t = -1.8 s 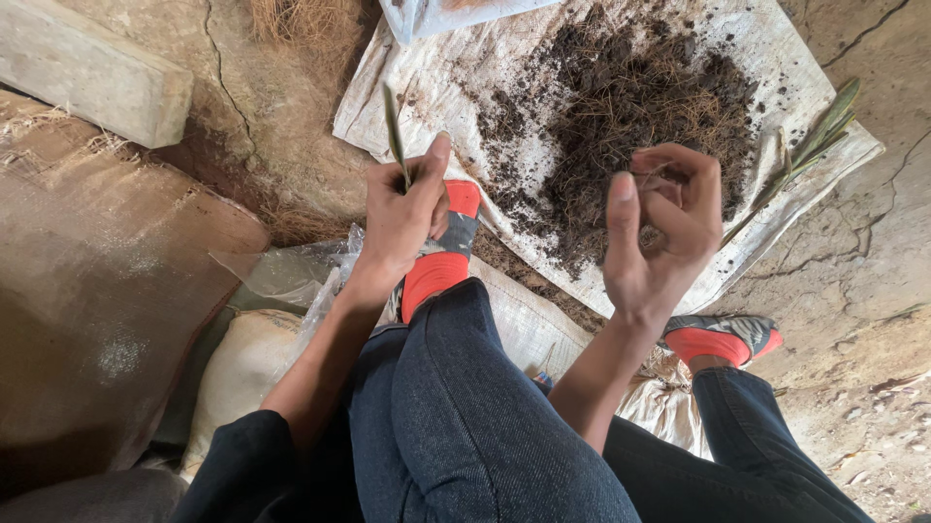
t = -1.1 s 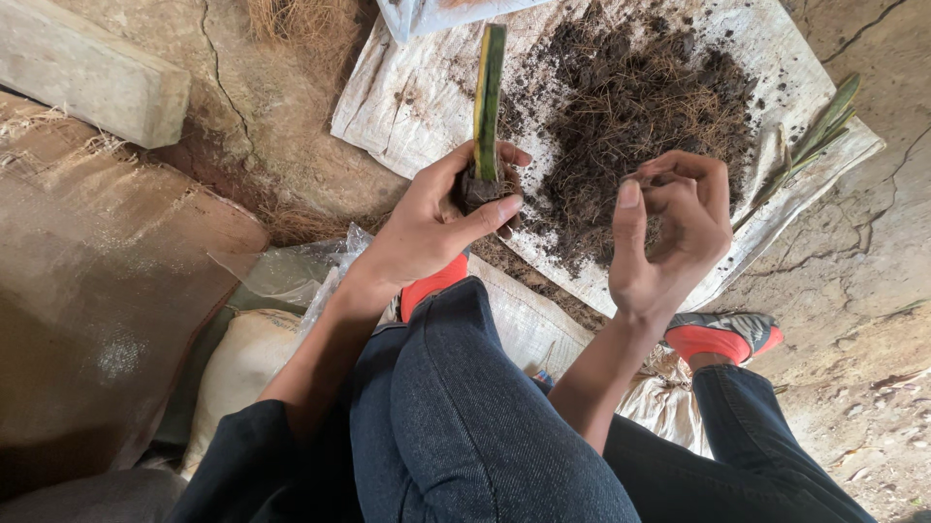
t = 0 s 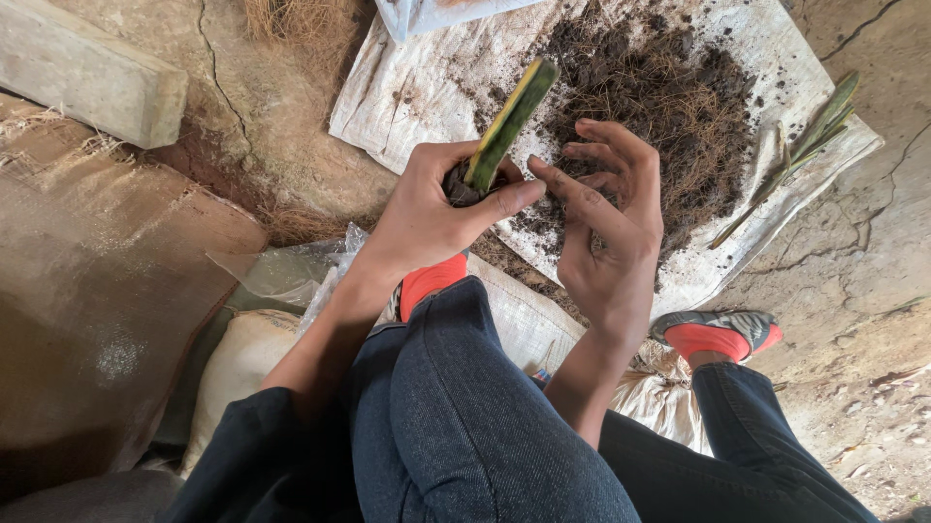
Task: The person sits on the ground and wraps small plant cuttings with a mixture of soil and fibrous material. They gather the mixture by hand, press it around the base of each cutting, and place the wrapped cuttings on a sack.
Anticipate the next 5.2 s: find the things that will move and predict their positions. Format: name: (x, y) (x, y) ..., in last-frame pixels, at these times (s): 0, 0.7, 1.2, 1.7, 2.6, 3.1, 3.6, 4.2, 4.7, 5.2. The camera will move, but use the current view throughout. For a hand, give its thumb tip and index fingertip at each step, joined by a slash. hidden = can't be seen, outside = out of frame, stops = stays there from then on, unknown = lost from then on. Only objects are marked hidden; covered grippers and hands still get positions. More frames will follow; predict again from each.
green and yellow leaf cutting with soil ball: (492, 148) (525, 124) (548, 107) (558, 155) (522, 245) (511, 253) (491, 229) (506, 231) (442, 201) (378, 176)
right hand: (578, 202)/(539, 164) (636, 170)/(626, 153) (534, 182)/(612, 104) (596, 165)/(574, 131) (513, 254)/(525, 205) (538, 247)/(533, 232) (609, 278)/(588, 271) (528, 235)/(519, 212) (570, 261)/(563, 254) (683, 83)/(697, 28)

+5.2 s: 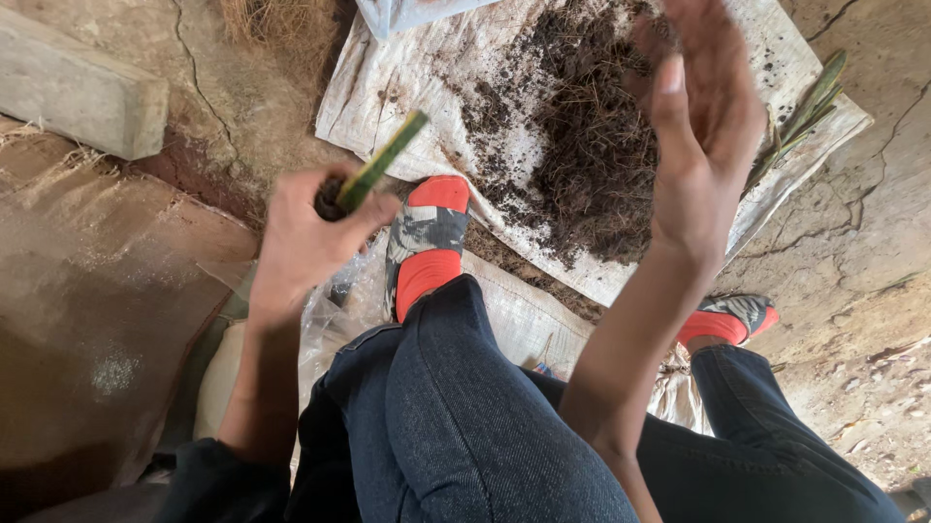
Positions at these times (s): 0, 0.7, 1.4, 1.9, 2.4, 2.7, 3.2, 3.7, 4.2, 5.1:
green and yellow leaf cutting with soil ball: (364, 177) (401, 135) (446, 117) (451, 117) (436, 111) (413, 101) (431, 103) (445, 106) (434, 111) (400, 112)
left hand: (394, 203)/(369, 218) (388, 145)/(432, 161) (452, 162)/(471, 128) (449, 159)/(463, 138) (436, 136)/(448, 134) (419, 123)/(432, 155) (431, 126)/(443, 159) (432, 129)/(448, 162) (437, 141)/(453, 163) (419, 136)/(432, 165)
right hand: (665, 70)/(677, 14) (574, 160)/(580, 123) (462, 212)/(476, 138) (462, 200)/(474, 166) (458, 179)/(452, 153) (429, 176)/(438, 161) (452, 186)/(457, 191) (509, 188)/(498, 199) (533, 147)/(516, 170) (588, 171)/(572, 192)

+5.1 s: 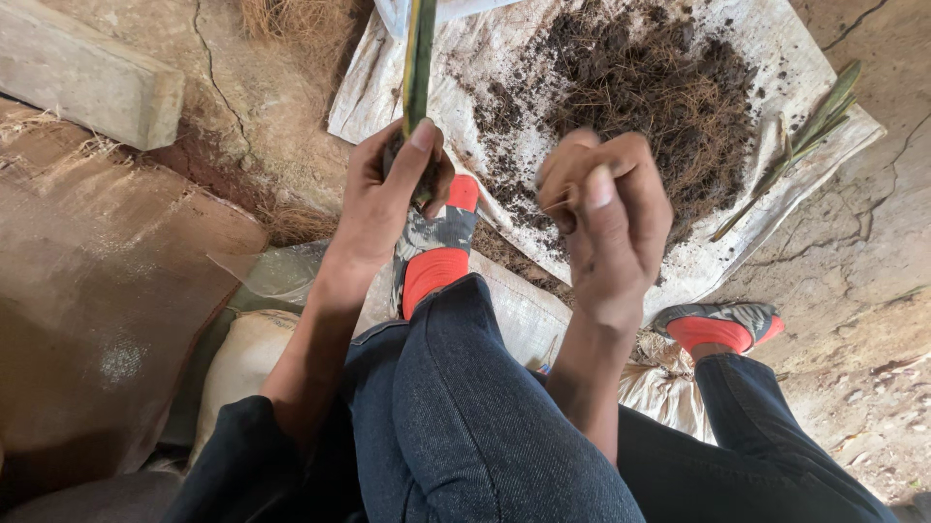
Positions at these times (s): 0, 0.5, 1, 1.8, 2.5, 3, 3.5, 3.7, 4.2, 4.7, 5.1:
green and yellow leaf cutting with soil ball: (415, 109) (435, 131) (394, 142) (413, 144) (534, 94) (603, 92) (585, 84) (594, 88) (620, 73) (794, 211) (755, 482)
left hand: (433, 134)/(444, 163) (472, 171)/(459, 181) (413, 162)/(414, 189) (431, 170)/(436, 168) (496, 176)/(472, 104) (426, 171)/(455, 163) (438, 149)/(456, 141) (446, 128)/(460, 128) (442, 113)/(450, 107) (163, 297)/(186, 270) (4, 420)/(35, 355)
right hand: (603, 173)/(585, 193) (678, 178)/(659, 217) (547, 174)/(546, 183) (494, 136)/(501, 114) (514, 94)/(484, 104) (586, 92)/(566, 147) (603, 83)/(564, 89) (603, 73)/(567, 83) (595, 61)/(588, 128) (769, 244)/(738, 228) outside/(655, 436)

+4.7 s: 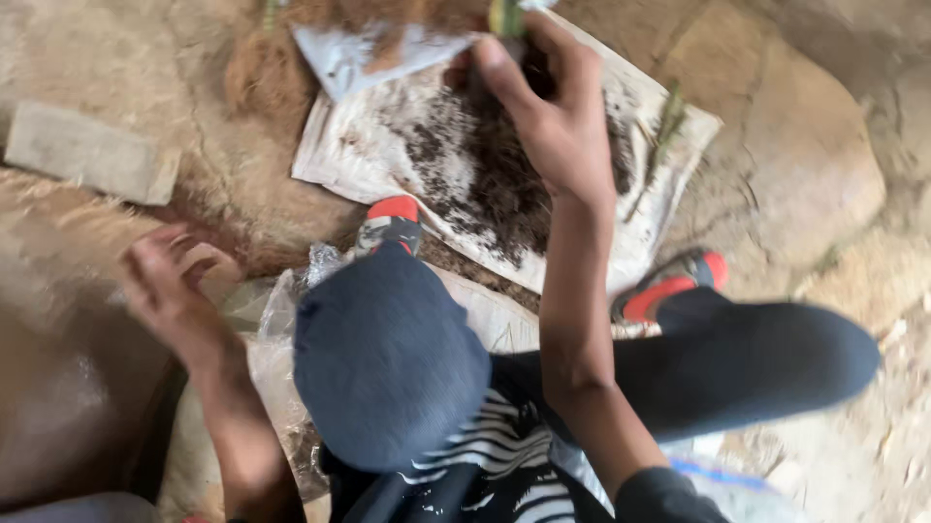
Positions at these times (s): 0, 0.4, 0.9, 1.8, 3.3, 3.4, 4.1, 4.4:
green and yellow leaf cutting with soil ball: (509, 32) (507, 141) (481, 140) (440, 193) (445, 159) (446, 151) (456, 176) (448, 192)
left hand: (149, 252)/(169, 239) (6, 330)/(39, 295) (70, 461)/outside (419, 153)/(435, 159) (444, 165)/(452, 137) (441, 163)/(450, 139) (440, 182)/(469, 189) (461, 198)/(469, 218)
right hand: (502, 49)/(500, 63) (455, 187)/(467, 163) (459, 155)/(461, 209) (454, 178)/(454, 198) (481, 174)/(462, 149) (478, 177)/(464, 146) (492, 169)/(488, 167) unknown

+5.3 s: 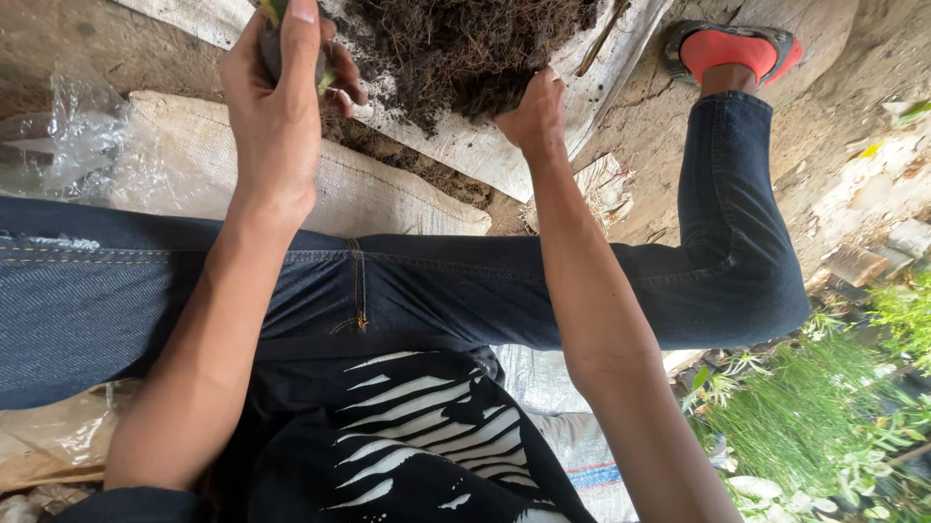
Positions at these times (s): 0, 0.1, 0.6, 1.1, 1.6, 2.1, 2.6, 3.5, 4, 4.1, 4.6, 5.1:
green and yellow leaf cutting with soil ball: (284, 32) (280, 31) (282, 36) (286, 27) (297, 37) (304, 39) (319, 42) (327, 45) (433, 37) (423, 44) (437, 18) (432, 26)
clump of soil and fibre mixture: (495, 93) (495, 91) (495, 91) (551, 47) (514, 23) (472, 20) (482, 26) (466, 67) hidden hidden (435, 155) (428, 141)
left hand: (298, 15)/(332, 46) (297, 13)/(331, 43) (303, 14)/(333, 39) (312, 15)/(339, 41) (325, 22)/(344, 49) (337, 27)/(355, 51) (348, 32)/(361, 61) (348, 41)/(364, 56) (400, 3)/(464, 46) (365, 7)/(458, 50) (439, 30)/(473, 59) (442, 34)/(484, 37)
right hand: (497, 113)/(529, 81) (508, 109)/(525, 82) (517, 94)/(532, 92) (597, 49)/(607, 33) (531, 21)/outside (455, 17)/outside (465, 7)/outside (534, 36)/(540, 9) (562, 102)/(560, 48) (530, 94)/(528, 48) (477, 88)/(467, 48) (478, 61)/(476, 10)

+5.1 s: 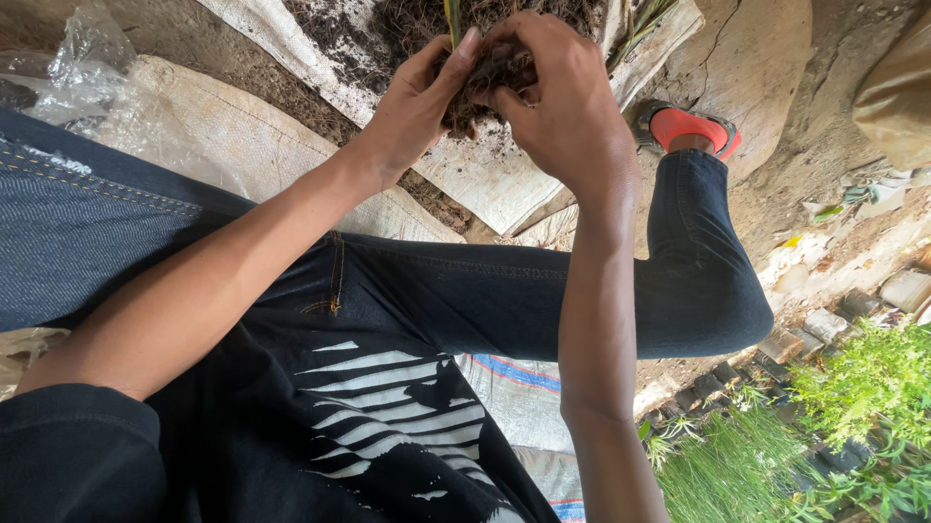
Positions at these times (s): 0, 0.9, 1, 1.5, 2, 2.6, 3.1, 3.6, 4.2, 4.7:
green and yellow leaf cutting with soil ball: (454, 46) (441, 41) (441, 41) (441, 38) (436, 52) stops
clump of soil and fibre mixture: (492, 78) (481, 74) (478, 72) (469, 72) (453, 75) (451, 76) (451, 79) (457, 77) (462, 74) (452, 75)
left hand: (464, 52)/(496, 67) (452, 44)/(483, 48) (454, 42)/(485, 47) (444, 33)/(478, 46) (430, 28)/(475, 38) (438, 30)/(476, 42) (443, 31)/(469, 52) (434, 30)/(469, 41) (438, 23)/(468, 41) (437, 24)/(468, 40)
right hand: (490, 84)/(496, 40) (480, 77)/(489, 30) (478, 77)/(487, 29) (482, 49)/(503, 19) (478, 42)/(495, 8) (503, 40)/(520, 8) (641, 0)/outside (491, 56)/(509, 27) (455, 83)/(468, 48) (548, 39)/(553, 21)

